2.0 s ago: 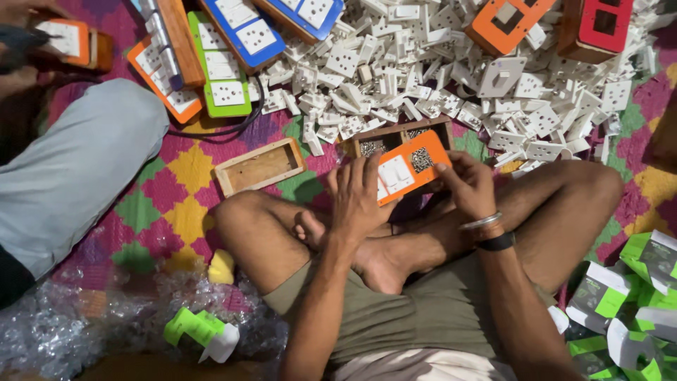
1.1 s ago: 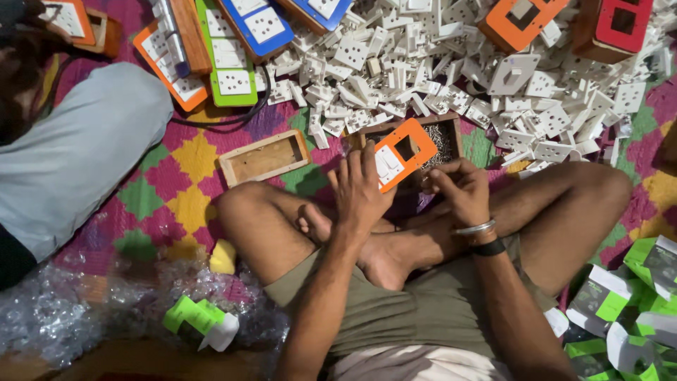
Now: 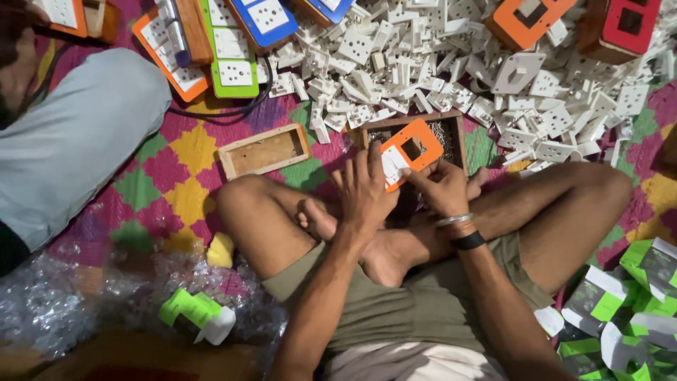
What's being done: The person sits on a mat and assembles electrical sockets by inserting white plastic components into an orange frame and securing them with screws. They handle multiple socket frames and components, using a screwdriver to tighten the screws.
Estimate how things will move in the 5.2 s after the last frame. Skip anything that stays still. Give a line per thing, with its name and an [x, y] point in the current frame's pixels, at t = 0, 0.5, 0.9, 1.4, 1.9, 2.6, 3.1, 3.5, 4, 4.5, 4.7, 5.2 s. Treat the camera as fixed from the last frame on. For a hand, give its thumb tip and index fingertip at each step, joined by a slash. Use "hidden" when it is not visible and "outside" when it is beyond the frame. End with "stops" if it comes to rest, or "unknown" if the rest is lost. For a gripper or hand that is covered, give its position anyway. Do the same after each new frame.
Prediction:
left hand: [394, 179]/[375, 142] [395, 182]/[373, 141] [392, 183]/[372, 142] [398, 181]/[372, 142] [386, 184]/[371, 142] [399, 184]/[365, 139] [401, 182]/[362, 132] [385, 186]/[371, 139] stops
right hand: [410, 171]/[422, 180] [410, 170]/[408, 177] [405, 170]/[408, 183] [412, 169]/[405, 180] [404, 172]/[404, 184] [438, 150]/[441, 147] [442, 152]/[442, 147] [413, 178]/[414, 172] [405, 180]/[402, 177] [405, 174]/[415, 180] [404, 170]/[416, 172] [400, 173]/[402, 179]

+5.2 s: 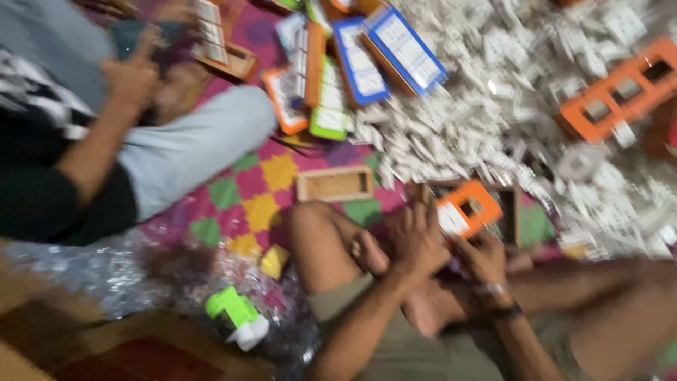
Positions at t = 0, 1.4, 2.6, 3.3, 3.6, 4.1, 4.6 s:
orange socket faceplate with white switches: [457, 215] [462, 218] [456, 216] [449, 210] [453, 214] [457, 221] [468, 233]
left hand: [439, 242]/[431, 195] [445, 244]/[438, 201] [453, 236]/[429, 193] [451, 235]/[426, 191] [452, 238]/[430, 194] [448, 243]/[436, 199] [443, 253]/[454, 210]
right hand: [454, 234]/[455, 241] [453, 240]/[454, 244] [473, 230]/[474, 238] [488, 224]/[493, 224] [509, 224]/[513, 228] [514, 228]/[514, 221] [475, 230]/[477, 225]

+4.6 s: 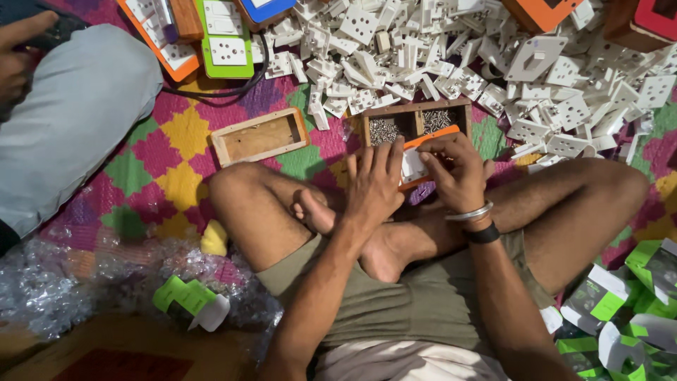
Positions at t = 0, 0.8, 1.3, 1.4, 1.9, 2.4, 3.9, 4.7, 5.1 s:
orange socket faceplate with white switches: [417, 160] [418, 157] [396, 137] [395, 138] [421, 156] [426, 156] [411, 151] [406, 150] [401, 153]
left hand: [394, 186]/[399, 138] [406, 179]/[393, 134] [401, 162]/[368, 119] [399, 164]/[367, 122] [394, 173]/[401, 133] [394, 176]/[408, 138] [386, 157]/[382, 147] [382, 152]/[380, 146] [378, 156]/[381, 148]
right hand: [424, 156]/[425, 150] [438, 145]/[449, 148] [437, 152]/[433, 142] [439, 149]/[440, 141] [418, 164]/[421, 157] [417, 162]/[425, 163] [428, 157]/[428, 155] [418, 161]/[418, 155] [410, 165]/[415, 163]

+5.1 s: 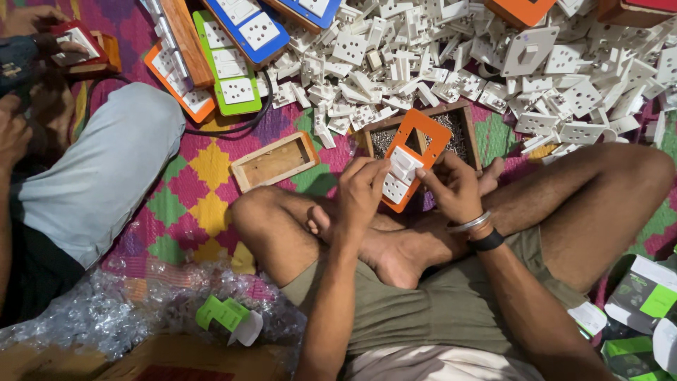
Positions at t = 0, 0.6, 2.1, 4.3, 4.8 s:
orange socket faceplate with white switches: [408, 161] [405, 169] [383, 162] hidden hidden
left hand: [385, 167]/[387, 159] [387, 180]/[384, 161] [367, 167]/[369, 157] unknown
right hand: [421, 172]/[425, 169] [422, 178]/[421, 168] [401, 161]/[402, 158] unknown

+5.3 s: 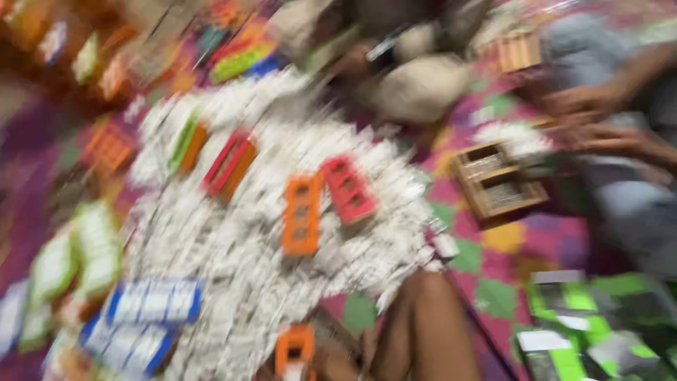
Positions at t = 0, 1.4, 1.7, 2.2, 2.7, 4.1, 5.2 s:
orange socket faceplate with white switches: [294, 362] outside [278, 380] [282, 378] outside outside [295, 377]
left hand: [323, 365]/[299, 335] outside outside/[280, 375] outside/[290, 380] outside outside outside
right hand: [304, 345]/[310, 355] outside/[320, 377] [326, 364]/[326, 362] [316, 368]/[315, 361] [301, 367]/[299, 368] outside/[292, 377] [298, 379]/[300, 374]

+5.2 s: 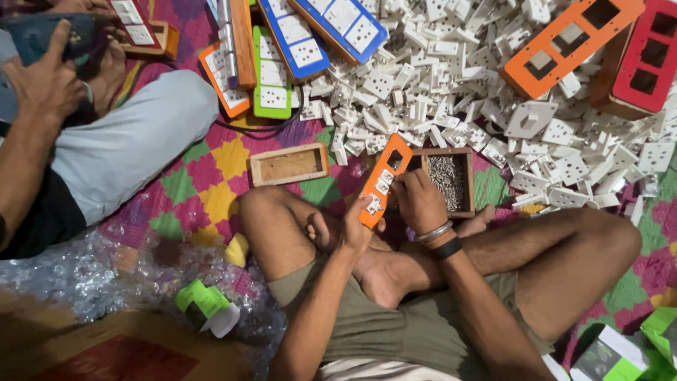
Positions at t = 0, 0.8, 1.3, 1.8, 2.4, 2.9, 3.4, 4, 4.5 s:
right hand: [396, 184]/[401, 183] [401, 181]/[405, 181] [399, 186]/[403, 181] [403, 177]/[408, 187] [410, 180]/[413, 176] [407, 183]/[402, 176] [405, 184]/[404, 180] stops

